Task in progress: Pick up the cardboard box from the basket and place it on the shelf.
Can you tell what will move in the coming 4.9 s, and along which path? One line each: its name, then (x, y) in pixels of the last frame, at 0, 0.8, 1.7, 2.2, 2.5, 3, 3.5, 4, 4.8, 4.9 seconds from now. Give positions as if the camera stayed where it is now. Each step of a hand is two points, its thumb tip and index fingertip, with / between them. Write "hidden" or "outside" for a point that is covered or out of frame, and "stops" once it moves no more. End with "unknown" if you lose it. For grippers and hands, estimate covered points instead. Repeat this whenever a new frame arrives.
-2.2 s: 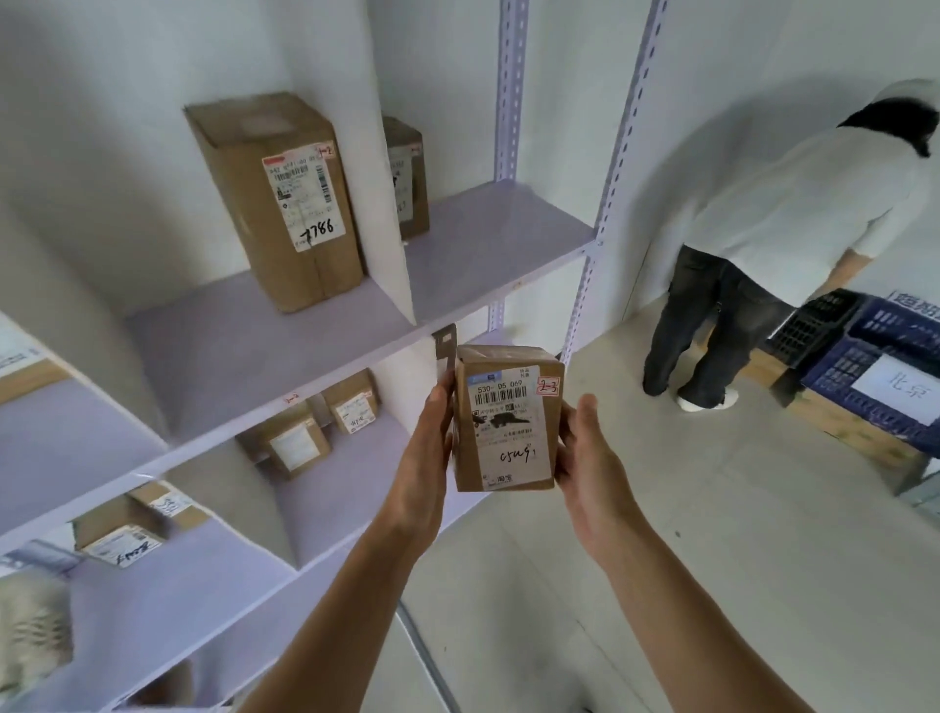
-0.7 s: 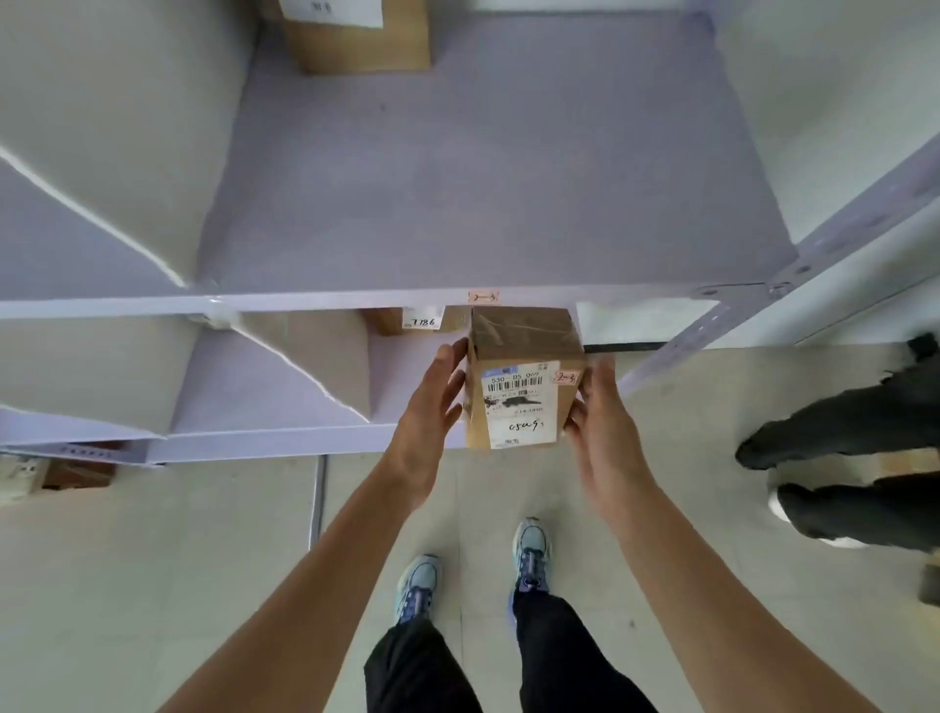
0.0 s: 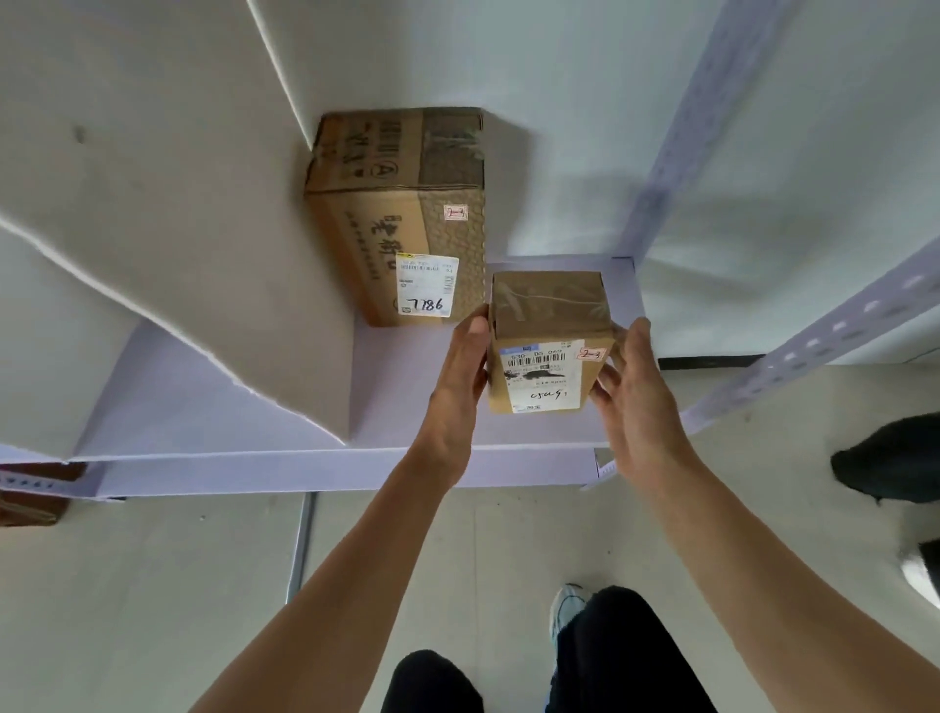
small cardboard box with blue-marked label: (549, 341) (546, 327) (546, 251) (546, 253) (546, 261) (546, 256) (551, 254) (549, 239) stops
left hand: (482, 324)/(504, 309) (536, 325)/(513, 277) (531, 264)/(527, 226) (542, 254)/(530, 224) (529, 212)/(520, 212) (523, 214)/(521, 213) (540, 199)/(505, 207) (516, 130)/(535, 187) unknown
right hand: (633, 324)/(578, 319) (600, 305)/(561, 314) (550, 264)/(557, 236) (545, 264)/(563, 234) (565, 207)/(571, 228) (569, 212)/(575, 224) (603, 188)/(569, 211) (617, 144)/(578, 162) unknown

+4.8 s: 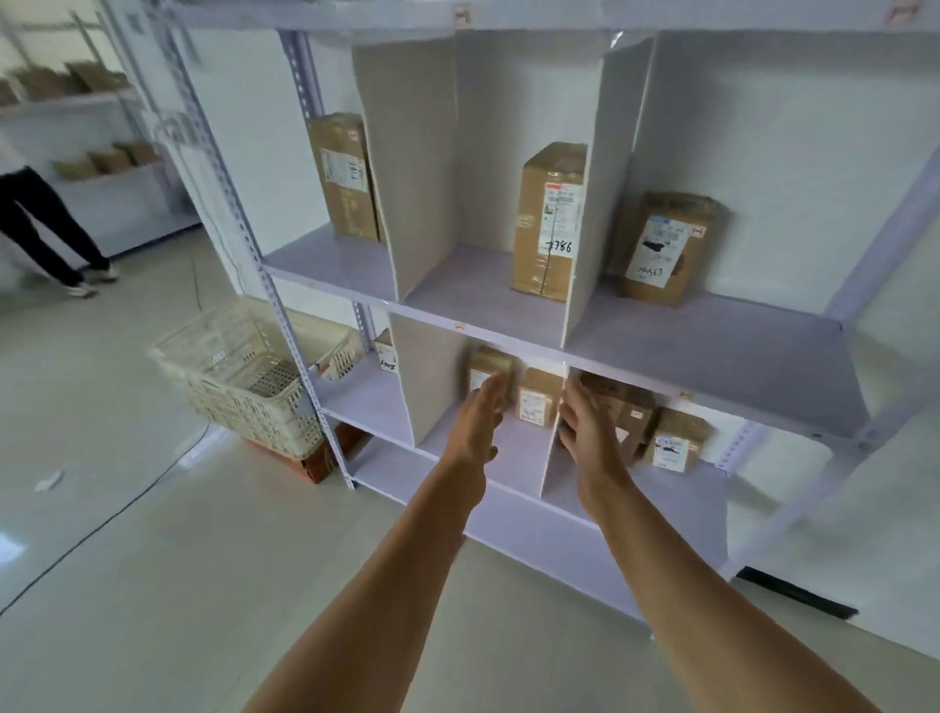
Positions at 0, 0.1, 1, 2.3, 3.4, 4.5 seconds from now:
cardboard box with orange tape, marked 4044: hidden hidden hidden (224, 304) (312, 358) (272, 338)
left hand: (502, 369)/(505, 381) (453, 373)/(459, 382) (81, 347)/(112, 355) (183, 287)/(195, 301) (295, 354)/(301, 370) (261, 328)/(274, 337)
right hand: (565, 383)/(560, 378) (524, 378)/(520, 369) (160, 326)/(174, 327) (226, 289)/(246, 300) (320, 344)/(332, 355) (284, 312)/(298, 336)

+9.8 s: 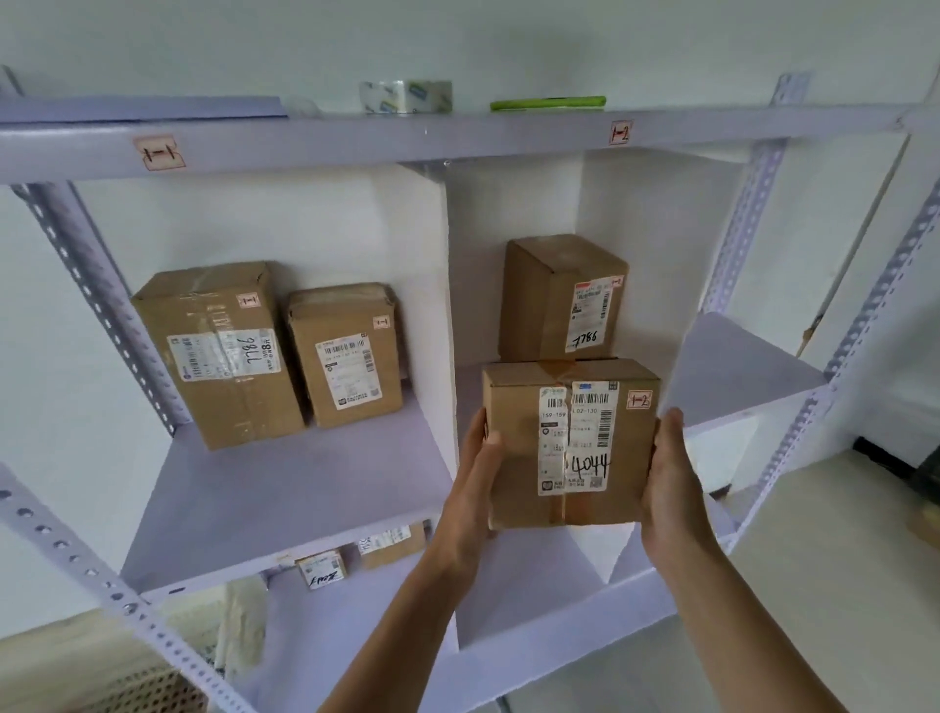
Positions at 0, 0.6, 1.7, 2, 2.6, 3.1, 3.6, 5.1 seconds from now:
cardboard box with orange tape, marked 4044: (570, 444) (540, 407) (486, 360) (482, 360) (473, 344) (465, 340) (459, 335) (460, 331)
left hand: (506, 432)/(505, 403) (516, 392)/(482, 385) (433, 352)/(436, 363) (438, 346)/(436, 350) (472, 330)/(422, 341) (457, 338)/(416, 338) (460, 323)/(414, 333) (445, 300)/(416, 338)
right hand: (671, 416)/(616, 411) (605, 364)/(551, 383) (520, 332)/(509, 333) (499, 361)/(500, 343) (477, 344)/(493, 325) (471, 341)/(497, 324) (463, 341)/(490, 322) (500, 284)/(486, 317)

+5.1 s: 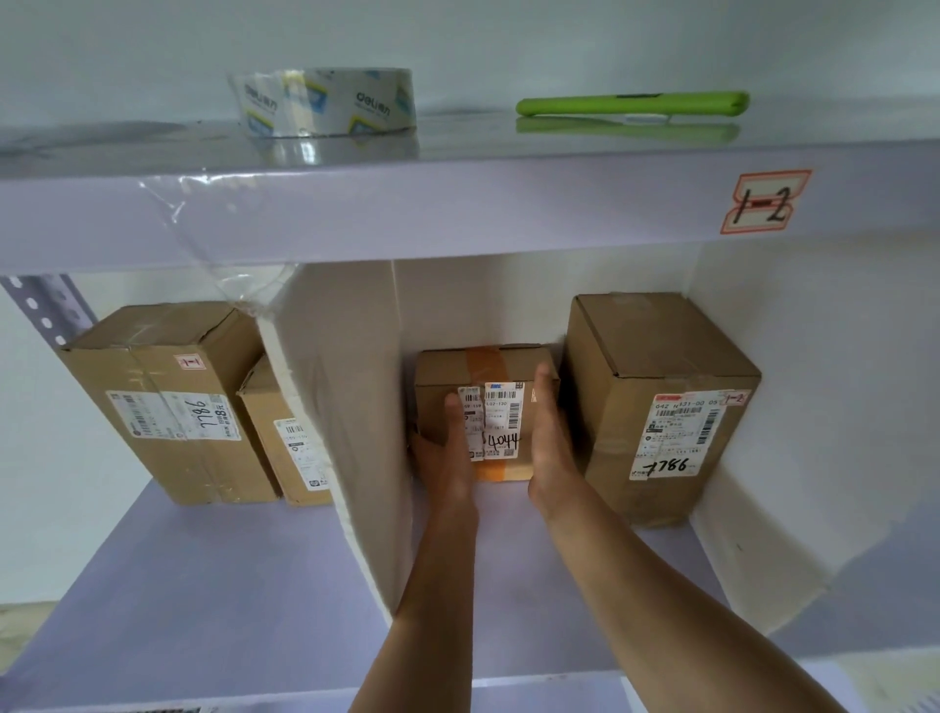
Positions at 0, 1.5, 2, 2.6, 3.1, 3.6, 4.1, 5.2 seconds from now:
cardboard box with orange tape, marked 4044: (485, 412) (494, 437) (494, 437) hidden hidden hidden hidden hidden
left hand: (452, 383)/(429, 408) outside outside outside outside outside outside outside
right hand: (543, 364)/(532, 388) outside outside outside outside outside outside outside

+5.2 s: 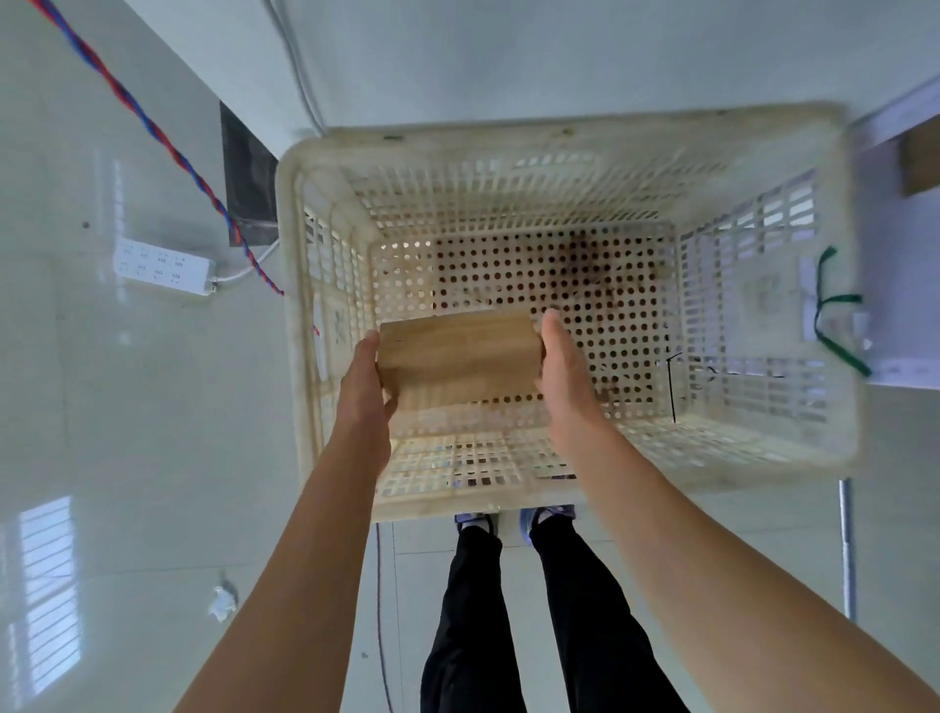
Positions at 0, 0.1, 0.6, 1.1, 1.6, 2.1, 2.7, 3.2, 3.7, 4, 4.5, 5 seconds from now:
long narrow cardboard box: (461, 357) (465, 326) (551, 96) hidden hidden hidden hidden hidden hidden hidden hidden hidden
left hand: (376, 336)/(388, 345) (361, 313)/(378, 323) unknown
right hand: (552, 305)/(540, 315) (582, 277)/(564, 287) unknown

